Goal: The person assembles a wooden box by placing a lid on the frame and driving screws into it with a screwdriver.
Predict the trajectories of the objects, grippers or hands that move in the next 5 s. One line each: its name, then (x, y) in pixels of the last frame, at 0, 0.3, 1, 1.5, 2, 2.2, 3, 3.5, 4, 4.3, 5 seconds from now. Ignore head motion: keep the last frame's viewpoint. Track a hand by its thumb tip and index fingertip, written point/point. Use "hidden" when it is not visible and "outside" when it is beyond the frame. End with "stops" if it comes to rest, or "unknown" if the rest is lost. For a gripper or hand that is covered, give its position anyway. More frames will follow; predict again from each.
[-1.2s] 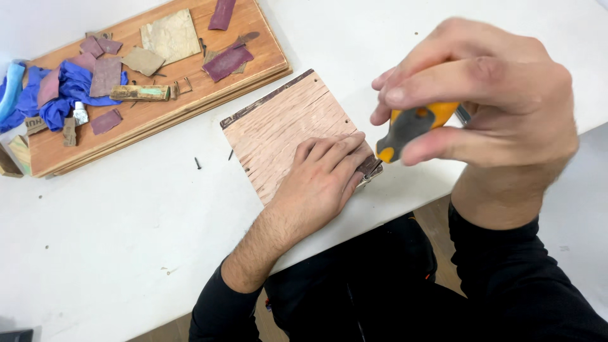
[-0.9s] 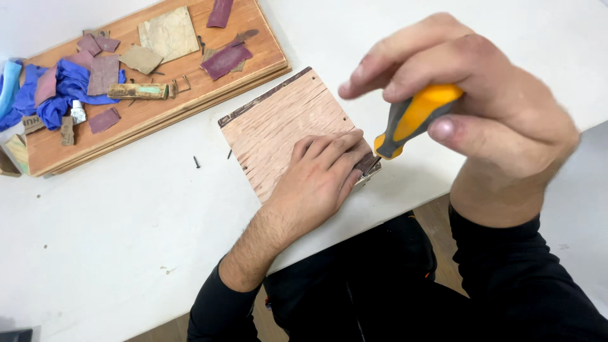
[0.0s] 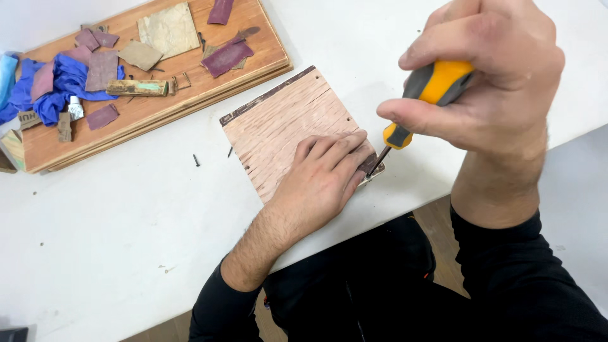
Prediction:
yellow and gray screwdriver: (413, 112) (415, 122) (405, 133) (413, 121) (402, 119) (407, 128) (410, 133) (415, 131) (453, 80) (403, 111) (388, 116)
small dark screw: (196, 161) (196, 161) (196, 161) (196, 161) (196, 161) (196, 161) (196, 161) (196, 161) (196, 161) (206, 168) (230, 184)
left hand: (362, 175)/(370, 150) (362, 174)/(370, 150) (363, 174)/(369, 149) (365, 174)/(370, 150) (365, 174)/(370, 150) (366, 175)/(370, 150) (366, 175)/(369, 148) (365, 175)/(370, 149) (290, 155)/(290, 139) (205, 165)/(200, 145) (230, 190)/(234, 172)
right hand: (373, 111)/(412, 65) (457, 109)/(421, 82) (431, 139)/(399, 112) (389, 91)/(412, 58) (402, 112)/(401, 75) (402, 118)/(415, 76) (426, 148)/(418, 106) (412, 148)/(433, 75) (490, 81)/(529, 70) (411, 120)/(429, 114) (394, 134)/(401, 118)

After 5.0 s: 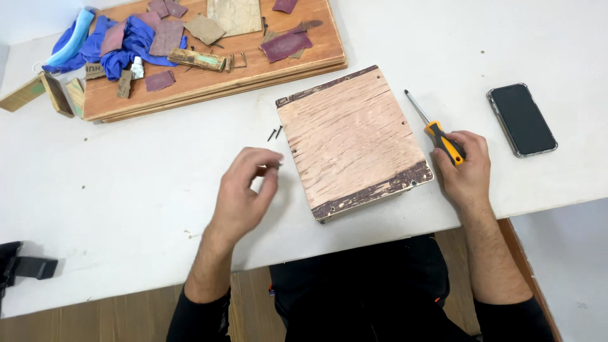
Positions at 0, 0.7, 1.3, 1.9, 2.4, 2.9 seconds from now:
yellow and gray screwdriver: (436, 131) (436, 131) (436, 133) (435, 131) (429, 135) (523, 79)
small dark screw: (275, 166) hidden hidden hidden hidden (327, 209)
left hand: (273, 172)/(281, 155) (329, 208)/(336, 204) (340, 211)/(351, 206) (341, 215)/(351, 208) (340, 214)/(347, 205) (339, 214)/(329, 197)
right hand: (439, 151)/(450, 136) (439, 149)/(448, 137) (439, 149)/(448, 137) (439, 148)/(447, 135) (429, 159)/(441, 137) (569, 93)/(567, 80)

